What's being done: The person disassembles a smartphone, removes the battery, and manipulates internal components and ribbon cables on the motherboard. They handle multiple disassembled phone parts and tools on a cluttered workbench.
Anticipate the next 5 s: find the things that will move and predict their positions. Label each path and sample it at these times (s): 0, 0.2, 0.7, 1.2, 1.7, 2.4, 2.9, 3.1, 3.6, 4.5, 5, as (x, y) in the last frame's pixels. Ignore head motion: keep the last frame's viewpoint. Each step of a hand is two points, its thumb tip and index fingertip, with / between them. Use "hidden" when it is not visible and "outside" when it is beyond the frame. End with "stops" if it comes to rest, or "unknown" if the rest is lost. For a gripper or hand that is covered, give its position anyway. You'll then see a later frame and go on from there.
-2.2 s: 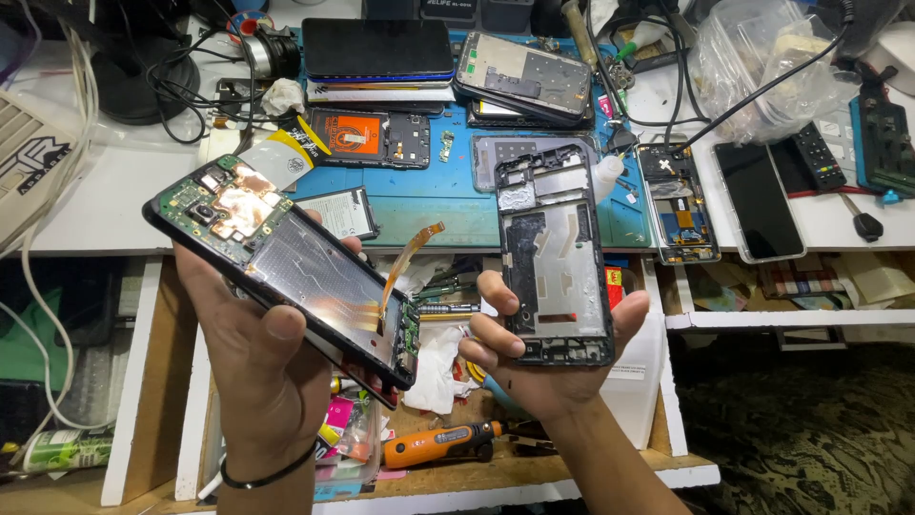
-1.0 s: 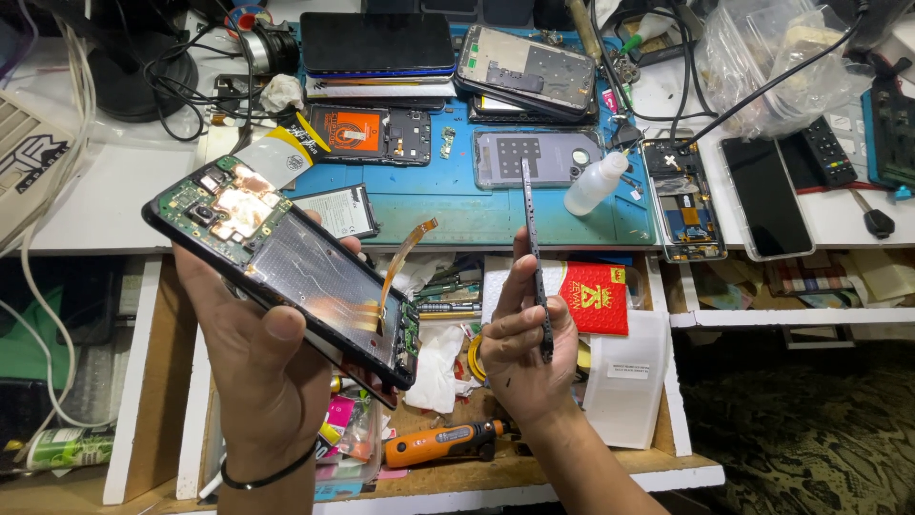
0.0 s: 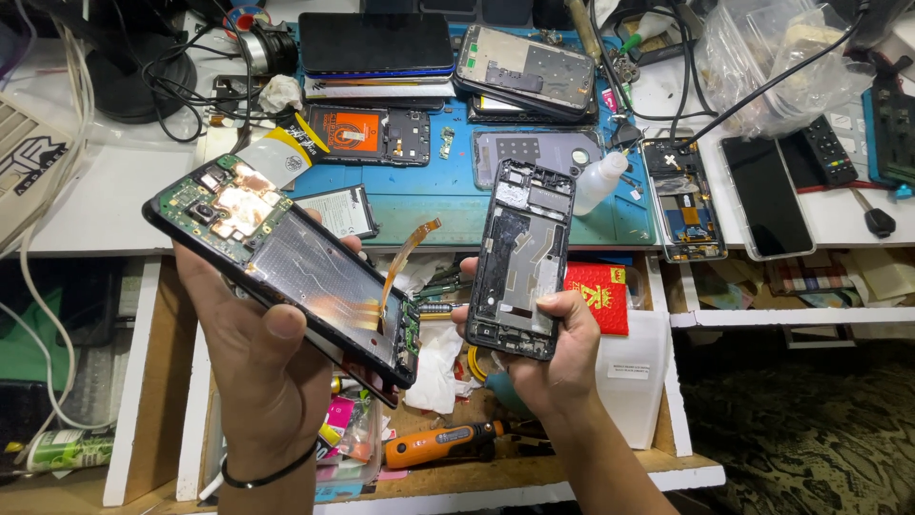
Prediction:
opened smartphone with loose screen and orange ribbon cable: (284, 267) (282, 268) (251, 270) (323, 281) (408, 318) (435, 329) (449, 330) (447, 326) (444, 324) (469, 388) (460, 401)
spare black phone frame with grey metal plate: (520, 260) (520, 258) (538, 259) (449, 345) (513, 349) stops
green motherboard with copper shielding: (222, 202) (218, 202) (183, 206) (270, 215) (373, 244) (409, 252) (422, 245) (422, 246) (413, 239) (451, 290) (445, 306)
left hand: (283, 315)/(211, 200) (279, 318)/(206, 200) (245, 324)/(171, 205) (320, 317)/(208, 222) (387, 347)/(341, 226) (420, 344)/(354, 242) (427, 344)/(399, 232) (427, 336)/(386, 234) (414, 314)/(388, 238) (416, 381)/(475, 295) (396, 390)/(500, 358)
right hand: (542, 301)/(485, 258) (542, 294)/(490, 252) (551, 311)/(511, 287) (468, 392)/(461, 320) (564, 292)/(511, 253) (582, 265)/(540, 191) (571, 254)/(503, 199) (512, 318)/(510, 219) (559, 301)/(568, 206) (489, 282)/(478, 259) (483, 296)/(475, 276)

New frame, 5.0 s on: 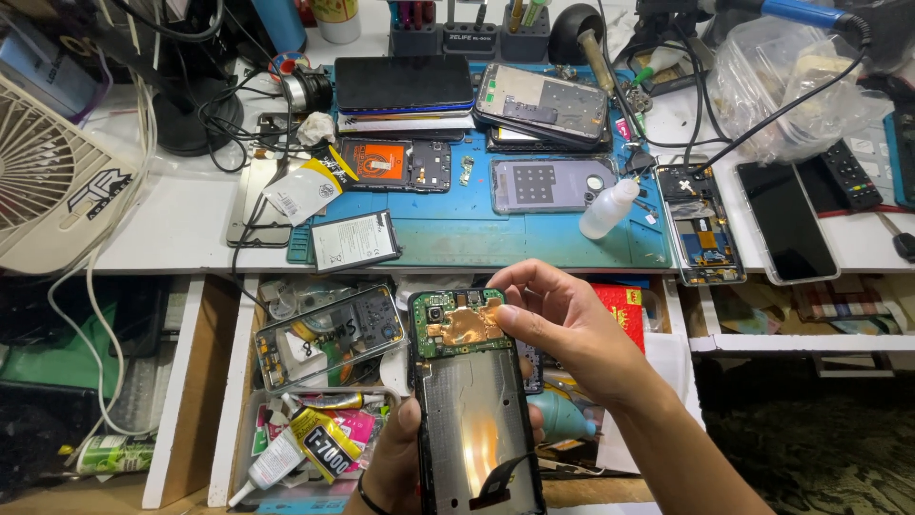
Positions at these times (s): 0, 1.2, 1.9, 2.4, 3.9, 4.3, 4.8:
opened smartphone with loose screen and orange ribbon cable: (475, 412) (472, 412) (469, 415) (473, 412) (488, 349) (507, 341) (528, 335)
green motherboard with copper shielding: (462, 322) (460, 344) (459, 346) (463, 343) hidden hidden hidden
left hand: (415, 399)/(514, 373) (426, 424)/(453, 309) (428, 421)/(452, 309) (428, 426)/(458, 311) (491, 357)/(395, 265) (490, 368)/(387, 267) (487, 401)/(351, 286)
right hand: (497, 312)/(490, 294) (491, 342)/(483, 302) (488, 369)/(489, 319) (509, 353)/(513, 290) (532, 421)/(539, 303) (519, 422)/(529, 309) (549, 434)/(526, 394)

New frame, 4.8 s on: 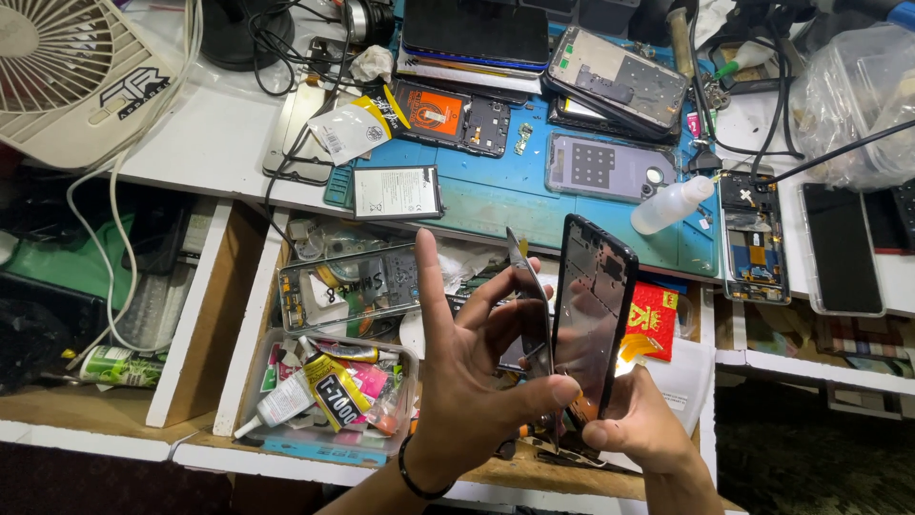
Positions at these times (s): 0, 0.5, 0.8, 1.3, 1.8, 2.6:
right hand: (586, 424)/(556, 379) (593, 444)/(555, 354) (587, 433)/(559, 372) (582, 439)/(552, 362) (571, 441)/(550, 365) (580, 445)/(542, 366)

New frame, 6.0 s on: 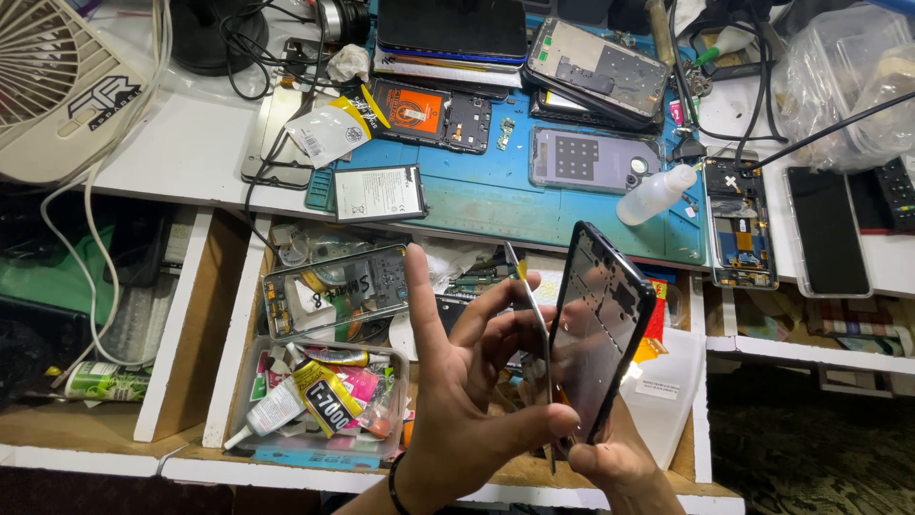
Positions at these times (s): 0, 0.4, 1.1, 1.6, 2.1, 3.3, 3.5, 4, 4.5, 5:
opened smartphone with loose screen and orange ribbon cable: (593, 332) (592, 327) (610, 315) (621, 313) (632, 320) (418, 312) (407, 309) (395, 305) (386, 308) (336, 321)
green motherboard with copper shielding: hidden hidden hidden hidden hidden (590, 312) (590, 312) (571, 313) (587, 305) (604, 272)
left hand: (567, 417)/(410, 256) (538, 404)/(395, 263) (553, 401)/(506, 285) (559, 407)/(514, 292) (562, 422)/(475, 267) (380, 341)/(456, 293) (372, 343)/(449, 285) (358, 341)/(441, 283) (350, 345)/(436, 282) (290, 361)/(381, 286)
right hand: outside/(570, 412) (581, 446)/(573, 318) (588, 418)/(568, 308) (606, 419)/(568, 320) (595, 442)/(558, 325) (439, 422)/(497, 286) (535, 342)/(572, 264) (550, 351)/(591, 254) (569, 339)/(641, 249) (629, 305)/(641, 190)

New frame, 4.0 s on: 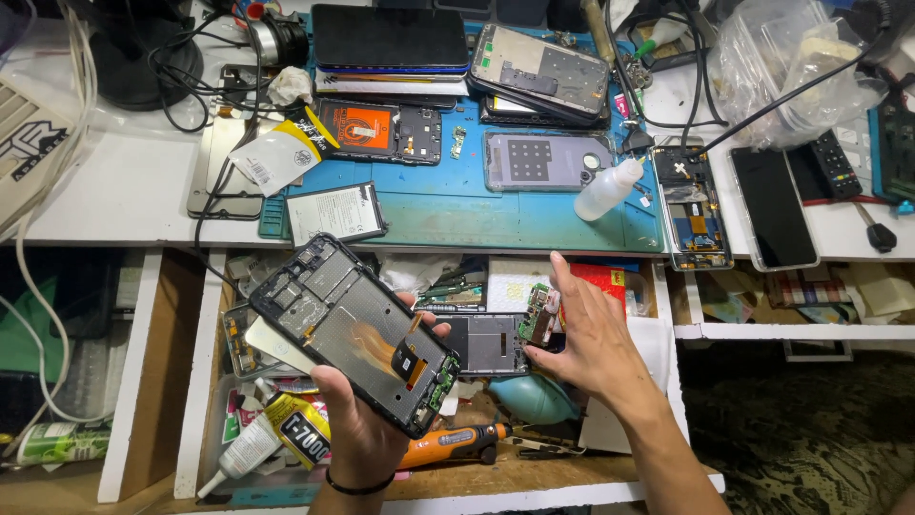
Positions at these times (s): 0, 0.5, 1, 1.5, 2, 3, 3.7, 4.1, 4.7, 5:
opened smartphone with loose screen and orange ribbon cable: (356, 333) (346, 339) (296, 358) (282, 364) (277, 368) (278, 366) (277, 368) (279, 372) (298, 382) (309, 385)
green motherboard with copper shielding: (540, 315) (553, 306) (562, 276) (429, 168) (324, 217) (349, 169) (334, 214) stops
left hand: (318, 377)/(404, 303) (309, 383)/(397, 304) (250, 407)/(343, 314) (230, 409)/(324, 324) (228, 416)/(324, 327) (230, 414)/(325, 323) (227, 415)/(323, 326) (229, 419)/(321, 326) (240, 436)/(353, 342) (245, 438)/(373, 344)
right hand: (526, 354)/(554, 255) (541, 342)/(599, 246) (586, 309)/(590, 190) (445, 166)/(437, 109) (344, 257)/(287, 155) (356, 171)/(341, 109) (328, 255)/(302, 153) (336, 251)/(305, 156) (333, 256)/(301, 169) (319, 249)/(300, 169)

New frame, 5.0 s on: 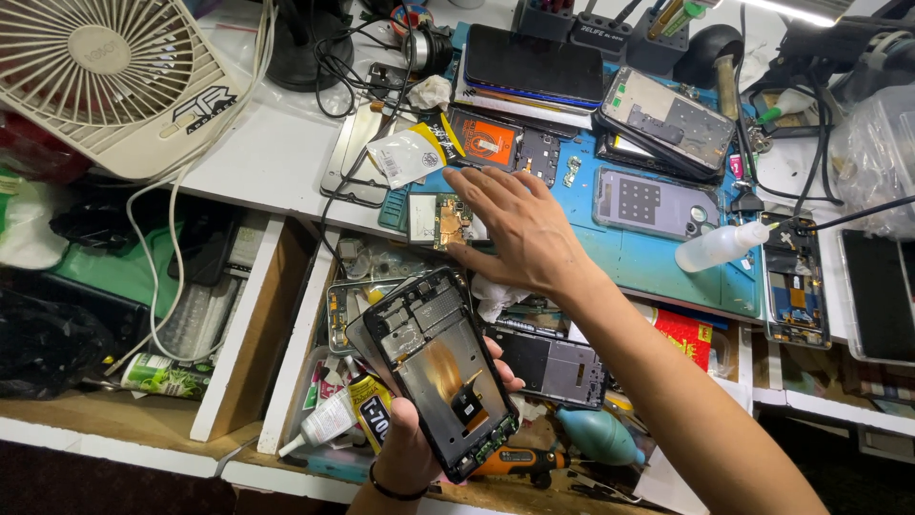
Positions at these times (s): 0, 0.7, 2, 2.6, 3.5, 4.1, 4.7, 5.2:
opened smartphone with loose screen and orange ribbon cable: (440, 372) (492, 386) (615, 435) (634, 460) (622, 433) (583, 406) (631, 370) (605, 354)
left hand: (393, 409)/(491, 346) (459, 416)/(548, 347) (576, 426)/(618, 429) (606, 444)/(651, 462) (593, 416)/(626, 434) (541, 374)/(618, 408) (657, 385)/(632, 323) (659, 381)/(611, 313)
right hand: (448, 246)/(448, 169) (547, 366)/(530, 326) (683, 383)/(658, 332) (677, 410)/(693, 388) (640, 379)/(635, 348) (777, 296)/(774, 312) (705, 447)/(673, 333) (573, 433)/(613, 335)

